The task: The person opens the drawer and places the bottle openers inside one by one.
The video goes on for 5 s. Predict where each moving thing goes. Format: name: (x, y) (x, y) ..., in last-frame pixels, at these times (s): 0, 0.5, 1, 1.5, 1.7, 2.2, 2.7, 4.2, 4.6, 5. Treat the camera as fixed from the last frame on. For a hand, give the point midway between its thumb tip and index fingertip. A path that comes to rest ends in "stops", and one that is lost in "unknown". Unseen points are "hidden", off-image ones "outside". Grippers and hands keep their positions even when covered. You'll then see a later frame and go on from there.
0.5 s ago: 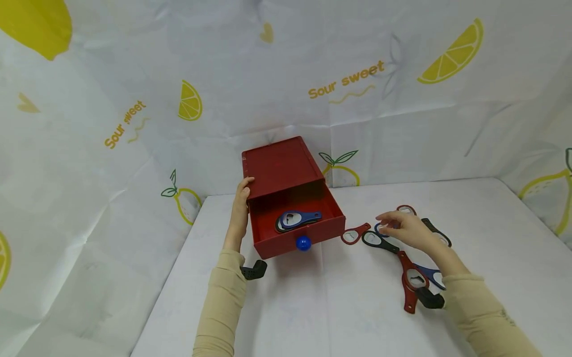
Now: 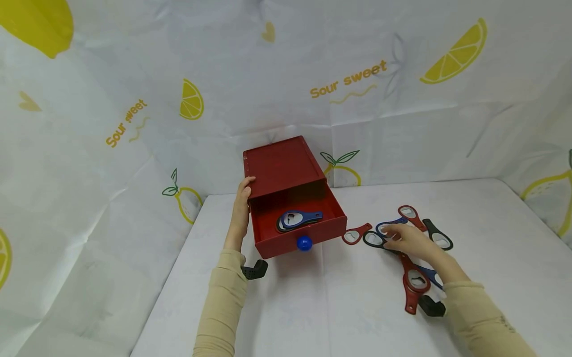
black bottle opener: (379, 241) (380, 242) (380, 238) (380, 232) (379, 224) (375, 204) (356, 189) (304, 213) stops
right hand: (390, 240) (392, 245) (393, 242) (394, 234) (394, 227) (391, 208) (372, 192) (314, 208) stops

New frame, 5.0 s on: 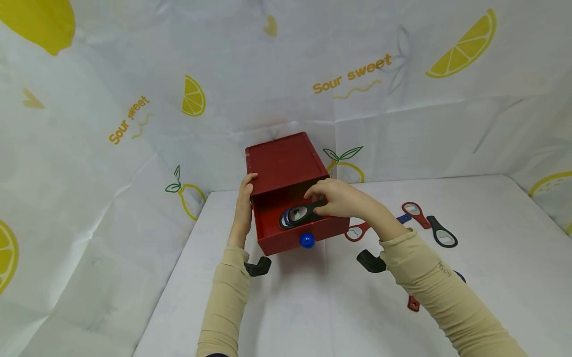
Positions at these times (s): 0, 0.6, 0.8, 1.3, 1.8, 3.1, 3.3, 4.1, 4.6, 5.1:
red top drawer with blue knob: (302, 227) (302, 227) (302, 227) (302, 227) (302, 227) (302, 225) (301, 222) (296, 210) (292, 196) (291, 194)
right hand: (317, 205) (315, 203) (316, 198) (321, 204) (324, 230) (315, 241) (313, 238) (305, 220) (299, 204) (298, 200)

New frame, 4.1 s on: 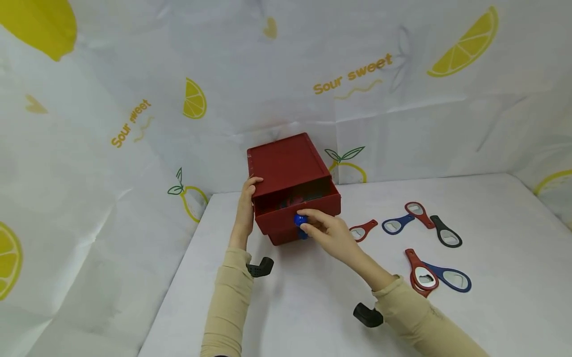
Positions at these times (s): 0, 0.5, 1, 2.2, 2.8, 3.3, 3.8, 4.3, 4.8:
red top drawer with blue knob: (298, 211) (294, 197) stops
red middle drawer with blue knob: (286, 225) (286, 225) (286, 225) (295, 216) (295, 216) (300, 225) (303, 234) (307, 241) (308, 243)
right hand: (306, 221) (301, 205) (299, 201) (306, 222) (305, 222) (309, 236) (313, 248) (319, 260) (321, 263)

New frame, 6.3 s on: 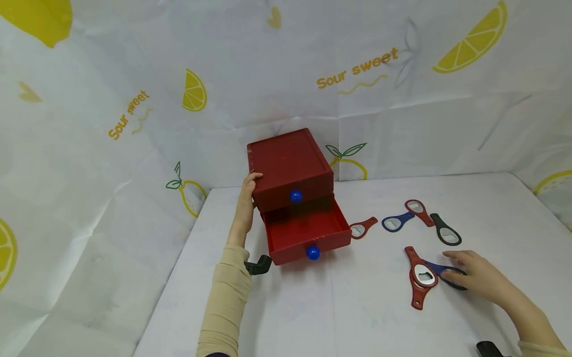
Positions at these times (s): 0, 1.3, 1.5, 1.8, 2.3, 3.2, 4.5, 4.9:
blue bottle opener: (449, 273) (452, 271) (457, 268) (452, 255) (410, 228) (321, 210) (302, 231) (301, 231)
right hand: (451, 265) (462, 275) (468, 272) (461, 260) (419, 233) (333, 213) (311, 231) (311, 229)

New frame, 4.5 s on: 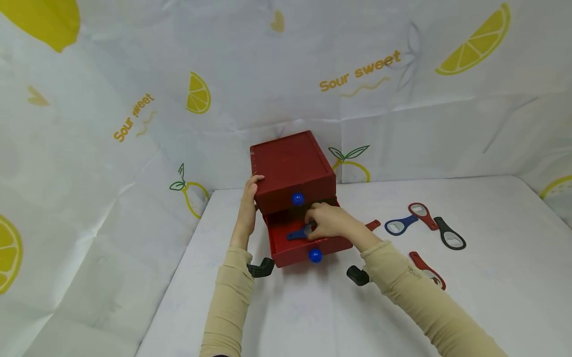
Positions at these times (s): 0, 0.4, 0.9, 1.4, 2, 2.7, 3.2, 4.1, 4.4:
right hand: (313, 233) (313, 232) (311, 227) (325, 217) (368, 214) (412, 248) (425, 270) (435, 280) (438, 278)

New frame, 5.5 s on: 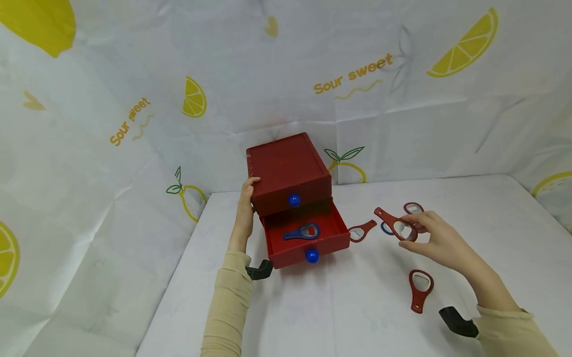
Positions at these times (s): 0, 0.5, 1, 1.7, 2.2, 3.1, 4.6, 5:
red bottle opener: (397, 225) (363, 213) (323, 212) (302, 227) (304, 230) stops
right hand: (409, 235) (375, 221) (335, 217) (313, 231) (312, 226) (329, 217) (429, 290) (431, 287)

